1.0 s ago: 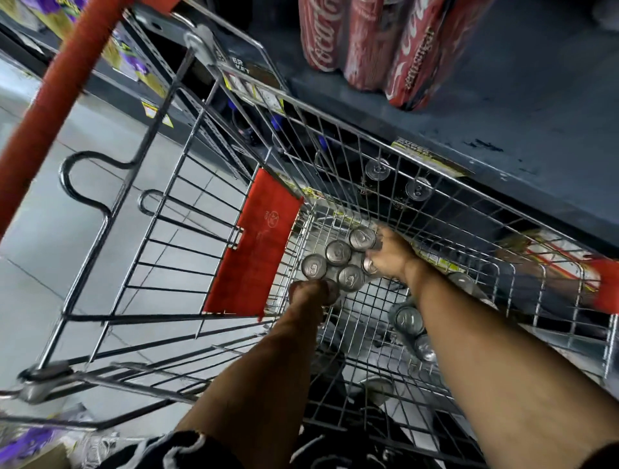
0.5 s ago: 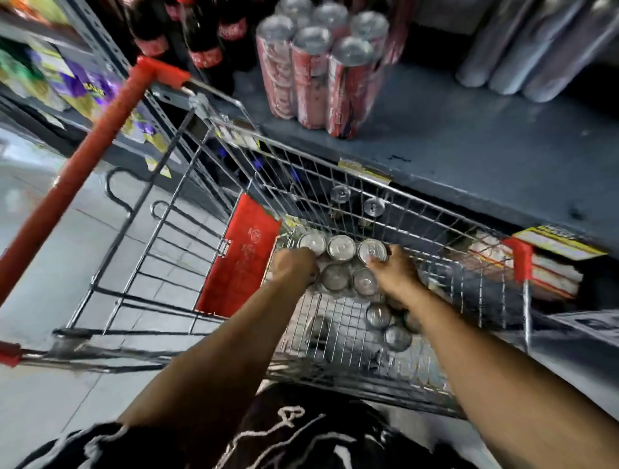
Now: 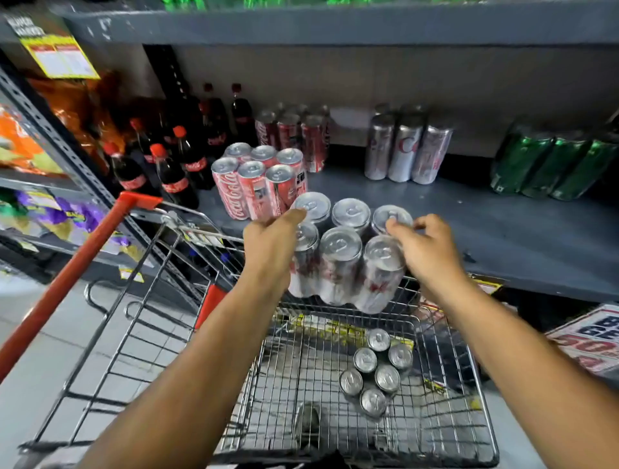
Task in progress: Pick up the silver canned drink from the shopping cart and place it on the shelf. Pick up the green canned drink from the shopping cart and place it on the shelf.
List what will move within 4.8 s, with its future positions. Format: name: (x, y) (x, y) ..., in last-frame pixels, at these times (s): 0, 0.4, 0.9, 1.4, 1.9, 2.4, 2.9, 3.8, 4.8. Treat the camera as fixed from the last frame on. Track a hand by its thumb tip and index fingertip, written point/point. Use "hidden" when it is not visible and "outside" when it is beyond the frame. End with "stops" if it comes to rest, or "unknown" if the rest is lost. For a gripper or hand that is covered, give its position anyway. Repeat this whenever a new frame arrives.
silver Diet Coke six-pack: (345, 252) (369, 197) (366, 191) stops
green can six-pack: (376, 371) (376, 371) (376, 371) (376, 371) (376, 370) (371, 362) (415, 300) (491, 209) (499, 209)
left hand: (306, 210)/(302, 213) (336, 156)/(334, 172) (328, 168)/(338, 173) (338, 321)/(330, 332) (363, 402)/(365, 410) (350, 366)/(349, 373) (382, 276)/(388, 275) (479, 218)/(453, 206) (383, 222)/(376, 198)
right hand: (388, 215)/(401, 228) (407, 166)/(411, 184) (411, 158)/(408, 173) (387, 303)/(387, 294) (399, 358)/(394, 329) (393, 352)/(408, 352) (459, 284)/(465, 292) (537, 183)/(538, 196) (448, 192)/(458, 175)

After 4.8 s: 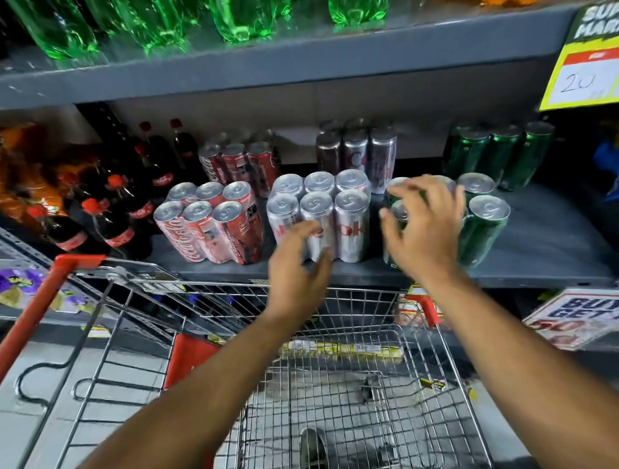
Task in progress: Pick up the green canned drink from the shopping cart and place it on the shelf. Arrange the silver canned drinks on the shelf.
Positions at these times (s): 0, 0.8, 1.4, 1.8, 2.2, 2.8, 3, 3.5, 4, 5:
silver Diet Coke six-pack: (319, 212) (319, 212) (319, 212) (319, 212) (319, 212) (319, 212) (319, 212) (319, 212) (318, 215) (354, 220)
green can six-pack: (447, 219) (442, 218) (544, 212) (538, 213) (537, 215) (540, 219) stops
left hand: (336, 251)/(326, 226) (420, 243)/(397, 227) (519, 240)/(488, 223) (512, 241)/(484, 223) (508, 243)/(479, 222) (510, 247)/(484, 227) (510, 245)/(484, 227) (418, 283)/(400, 270) (297, 258)/(293, 241) (323, 256)/(317, 240)
right hand: (396, 210)/(403, 191) (465, 252)/(487, 230) (560, 244)/(582, 222) (552, 247)/(575, 221) (552, 250)/(574, 224) (558, 253)/(579, 229) (557, 254)/(579, 229) (530, 277)/(542, 259) (347, 250)/(361, 224) (383, 253)/(396, 229)

